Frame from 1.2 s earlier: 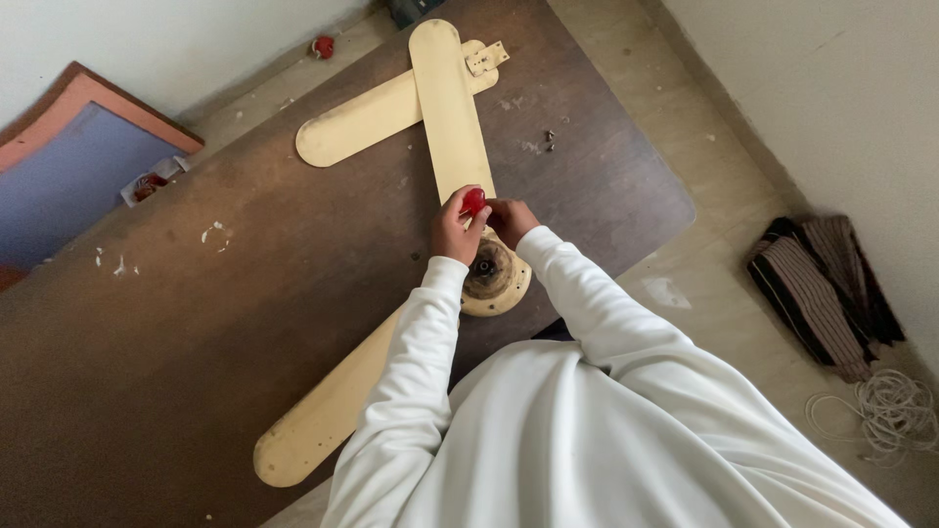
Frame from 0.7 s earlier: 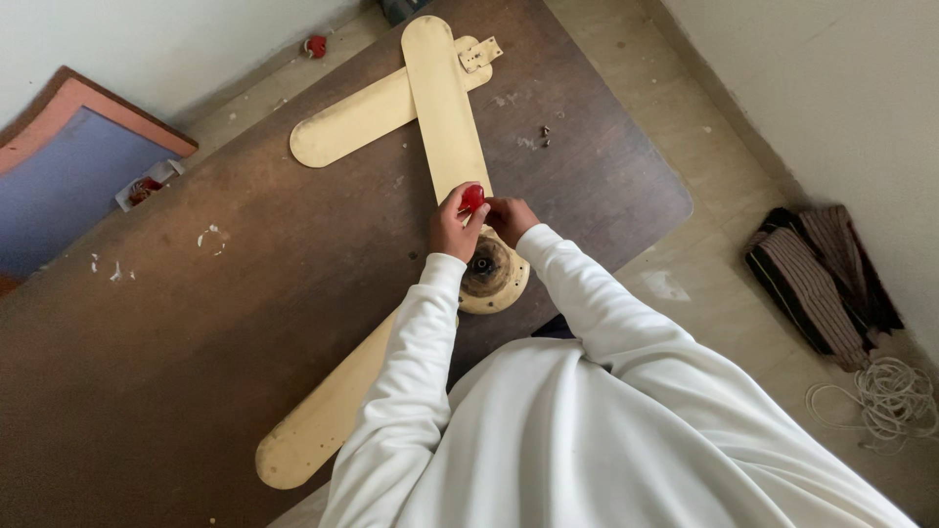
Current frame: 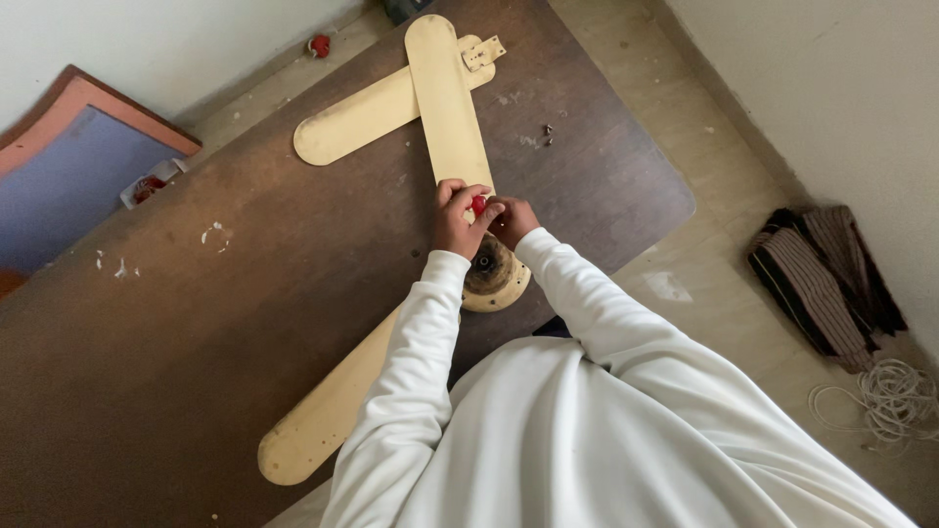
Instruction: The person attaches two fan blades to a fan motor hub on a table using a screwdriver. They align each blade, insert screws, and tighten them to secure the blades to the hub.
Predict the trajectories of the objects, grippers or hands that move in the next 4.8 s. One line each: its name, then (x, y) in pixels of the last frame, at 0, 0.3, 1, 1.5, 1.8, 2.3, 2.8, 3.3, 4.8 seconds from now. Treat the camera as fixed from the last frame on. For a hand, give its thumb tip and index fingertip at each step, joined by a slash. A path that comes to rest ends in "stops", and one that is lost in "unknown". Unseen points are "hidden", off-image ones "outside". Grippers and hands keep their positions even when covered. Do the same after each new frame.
left hand: (501, 207)/(485, 190) (483, 205)/(479, 175) (478, 204)/(486, 186) (490, 204)/(491, 189) (490, 213)/(493, 188) (482, 214)/(483, 201) (489, 209)/(488, 192) (494, 209)/(487, 196) (481, 206)/(478, 194)
right hand: (486, 218)/(484, 208) (484, 220)/(477, 196) (486, 210)/(477, 188) (485, 213)/(497, 197) (483, 209)/(473, 188) (482, 216)/(467, 193) (484, 217)/(487, 193) (482, 214)/(480, 190) (477, 214)/(463, 199)

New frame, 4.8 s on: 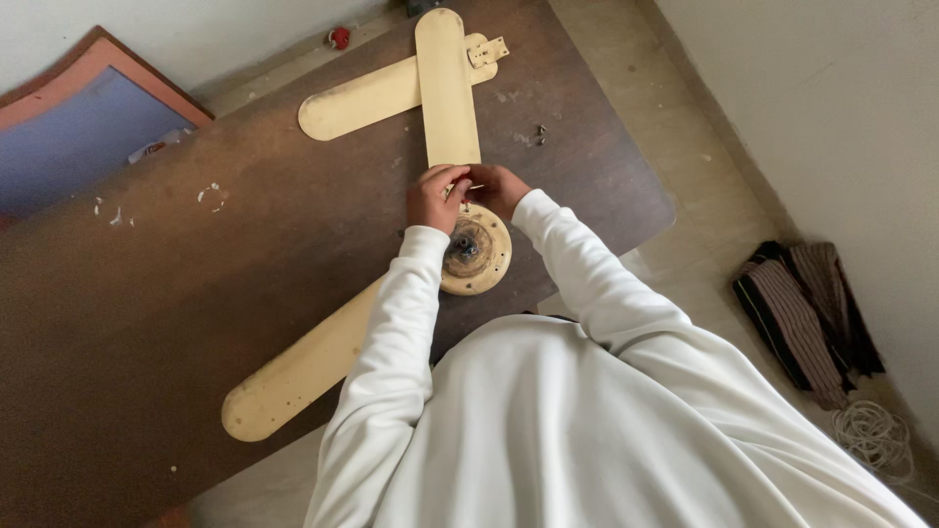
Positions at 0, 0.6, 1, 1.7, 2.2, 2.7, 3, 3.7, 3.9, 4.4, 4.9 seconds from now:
red-handled screwdriver: (464, 185) (459, 179) (465, 185) (464, 179) (466, 180) (462, 181) (459, 177) (487, 199) (505, 212) (498, 223) (425, 237)
small metal screw: (540, 141) (540, 141) (540, 141) (540, 141) (540, 141) (540, 141) (540, 141) (540, 141) (540, 141) (536, 149) (498, 189)
left hand: (466, 180)/(465, 169) (473, 179)/(463, 171) (462, 181)/(478, 173) (474, 176)/(472, 165) (476, 184)/(477, 164) (472, 182)/(469, 169) (471, 187)/(473, 157) (498, 161)/(499, 165) (517, 185)/(514, 182) (515, 200)/(513, 197) (424, 199)/(427, 194)
right hand: (465, 192)/(452, 176) (468, 185)/(461, 173) (464, 190)/(475, 171) (468, 189)/(467, 169) (465, 191)/(465, 168) (462, 190)/(467, 176) (465, 192)/(467, 176) (526, 179)/(528, 178) (537, 178)/(538, 173) (536, 168)/(530, 164) (500, 193)/(500, 187)

